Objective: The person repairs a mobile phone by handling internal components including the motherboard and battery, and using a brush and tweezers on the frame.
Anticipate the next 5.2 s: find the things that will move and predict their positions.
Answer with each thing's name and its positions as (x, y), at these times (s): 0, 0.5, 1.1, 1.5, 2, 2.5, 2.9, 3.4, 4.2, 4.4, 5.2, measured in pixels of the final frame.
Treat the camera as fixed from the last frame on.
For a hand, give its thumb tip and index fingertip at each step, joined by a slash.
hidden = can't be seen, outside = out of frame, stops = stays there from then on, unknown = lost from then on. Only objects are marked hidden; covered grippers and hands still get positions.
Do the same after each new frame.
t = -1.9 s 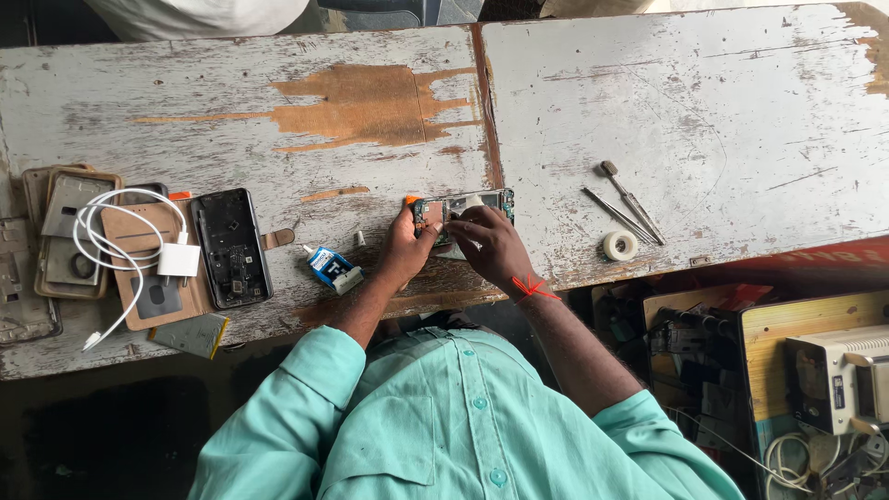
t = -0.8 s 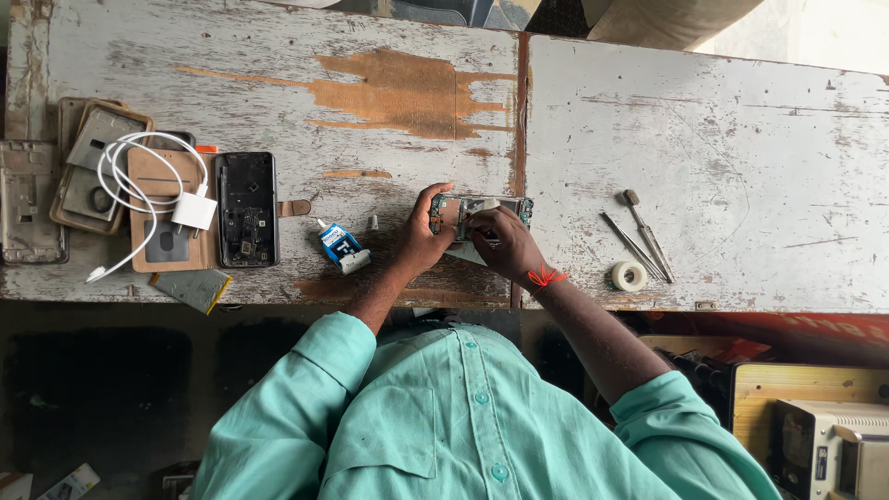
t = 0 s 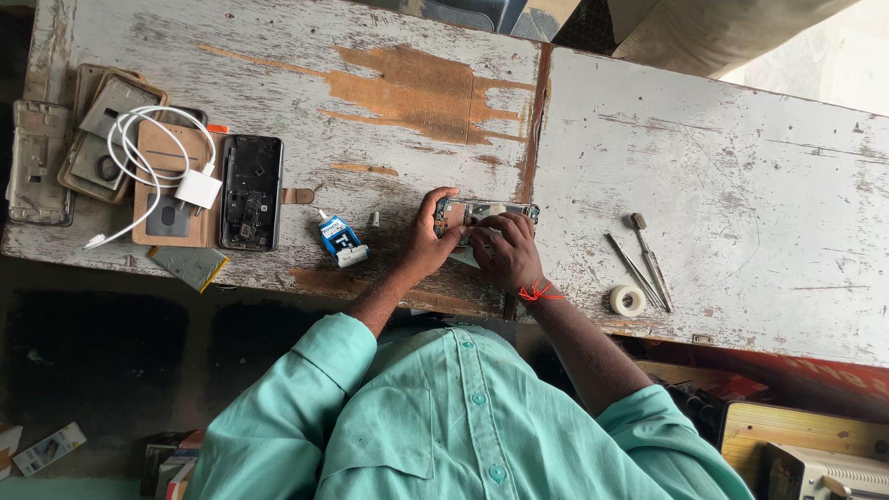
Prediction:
opened phone frame with motherboard: (486, 219) (485, 220) (486, 220) (488, 219) (488, 219) (488, 218) (488, 218) (484, 222) (476, 237) (476, 237) (468, 235)
left hand: (464, 229)/(455, 191) (461, 229)/(456, 191) (457, 231)/(457, 192) (465, 234)/(459, 195) (463, 235)/(458, 196) (463, 232)/(457, 196) (461, 233)/(456, 195) (459, 230)/(456, 186) (442, 233)/(443, 211) (438, 247)/(446, 229) (434, 256)/(445, 231)
right hand: (476, 239)/(473, 229) (472, 241)/(473, 228) (474, 238)/(473, 229) (475, 239)/(474, 229) (476, 239)/(474, 231) (476, 238)/(474, 230) (491, 247)/(489, 238) (496, 257)/(499, 193) (481, 273)/(500, 218) (498, 264)/(519, 223) (484, 232)/(477, 219)

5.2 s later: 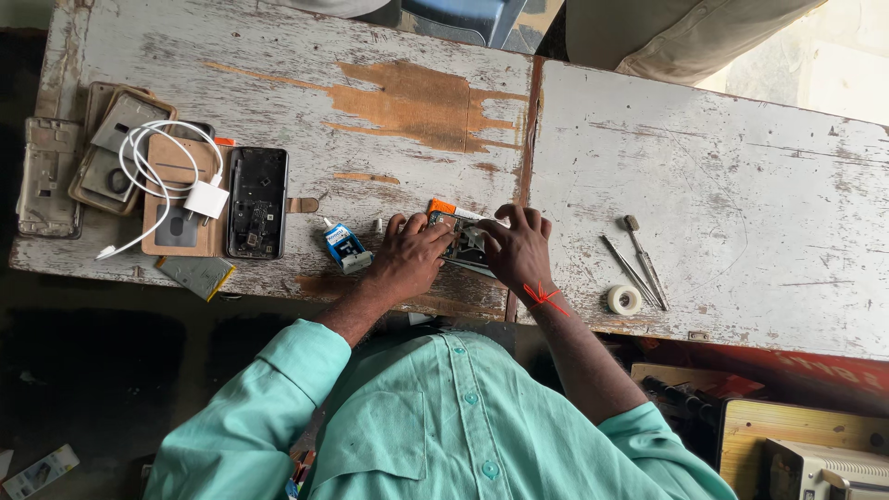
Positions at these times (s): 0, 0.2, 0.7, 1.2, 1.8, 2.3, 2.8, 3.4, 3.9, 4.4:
left hand: (438, 264)/(448, 239) (436, 257)/(449, 241) (436, 249)/(450, 238) (440, 255)/(452, 232) (464, 246)/(470, 220) (449, 257)/(447, 241) (446, 262)/(447, 243) (446, 263)/(451, 239) stops
right hand: (486, 239)/(480, 226) (482, 240)/(480, 231) (480, 232)/(481, 230) (489, 247)/(497, 233) (493, 246)/(492, 225) (496, 235)/(492, 232) (496, 249)/(494, 244) (510, 204)/(518, 202) (481, 259)/(482, 241) (467, 273)/(469, 242)

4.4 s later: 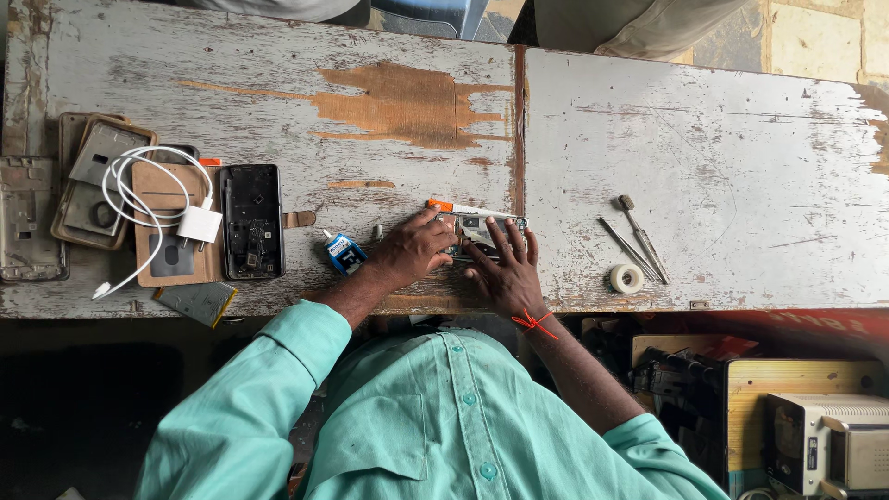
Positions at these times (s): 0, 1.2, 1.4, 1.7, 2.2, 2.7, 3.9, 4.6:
left hand: (447, 266)/(454, 240) (447, 266)/(458, 232) (448, 266)/(456, 234) (448, 266)/(455, 232) (446, 266)/(455, 236) (446, 262)/(463, 236) (444, 240)/(467, 235) (449, 244)/(473, 232)
right hand: (467, 272)/(466, 241) (468, 269)/(475, 234) (468, 272)/(470, 233) (471, 271)/(466, 232) (474, 266)/(472, 227) (473, 268)/(465, 245) (486, 263)/(486, 239) (467, 263)/(479, 243)

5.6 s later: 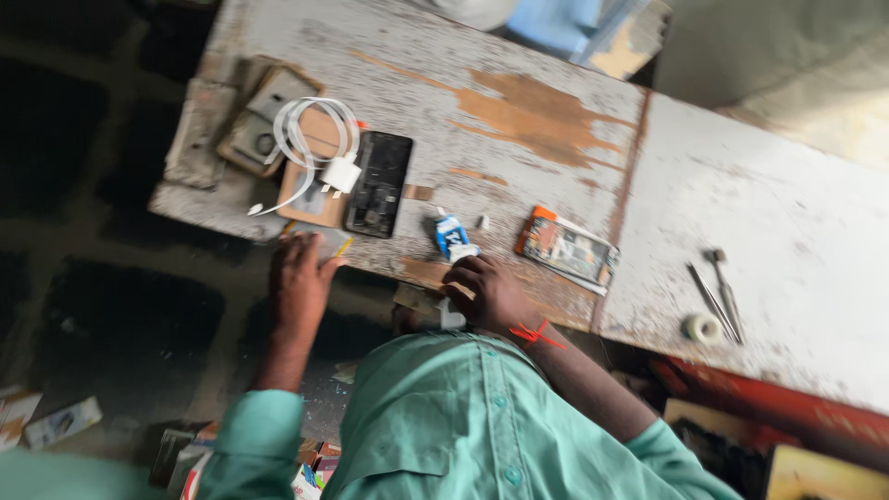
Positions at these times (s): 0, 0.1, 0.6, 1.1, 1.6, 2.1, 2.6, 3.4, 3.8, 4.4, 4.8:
flat phone battery with yellow edges: (320, 242) (318, 244) (396, 250) (598, 285) (593, 252) stops
left hand: (344, 259)/(318, 232) (330, 267)/(314, 240) (376, 273)/(375, 260) (572, 286)/(573, 287) (546, 276)/(550, 269) (548, 273)/(545, 271) (565, 235)/(569, 223) (572, 234)/(570, 229) (544, 259)/(543, 244) (547, 292)/(548, 252) (552, 301)/(555, 248)
right hand: (451, 294)/(446, 283) (450, 292)/(448, 282) (470, 299)/(464, 275) (601, 300)/(598, 286) (595, 250)/(594, 240) (590, 255)/(589, 242) (578, 291)/(597, 244) (583, 285)/(597, 245) (568, 281)/(570, 251) (570, 251)/(569, 242) (553, 233)/(562, 219)

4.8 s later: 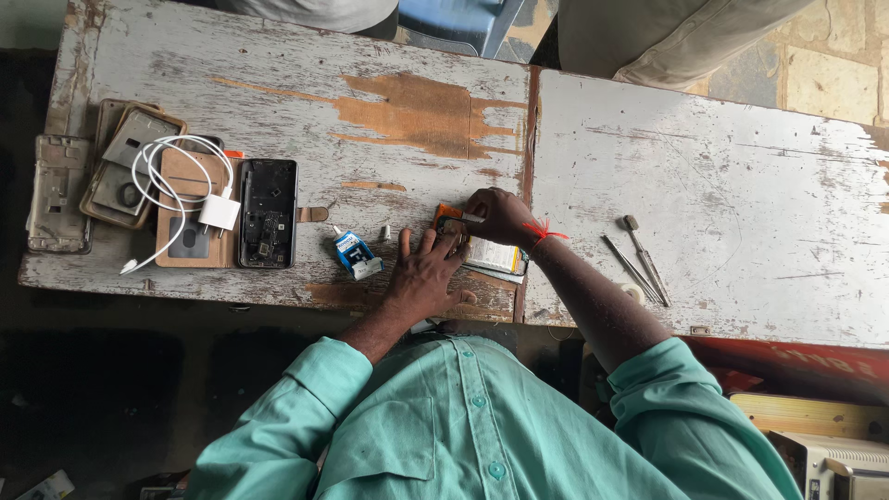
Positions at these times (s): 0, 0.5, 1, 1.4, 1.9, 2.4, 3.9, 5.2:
metal tweezers: (632, 269) (632, 269) (632, 269) (632, 269) (630, 257) (616, 221) (503, 203) (507, 211)
left hand: (471, 300)/(465, 246) (470, 302)/(465, 246) (468, 273)/(460, 236) (464, 268)/(455, 238) (449, 245)/(440, 226) (442, 218)/(439, 204) (439, 208)/(445, 204) (445, 206)/(441, 206)
right hand: (465, 229)/(473, 213) (462, 230)/(471, 214) (478, 216)/(468, 208) (482, 219)/(475, 208) (639, 268)/(641, 264) (583, 212)/(590, 206) (471, 211)/(476, 205) (477, 216)/(477, 209)

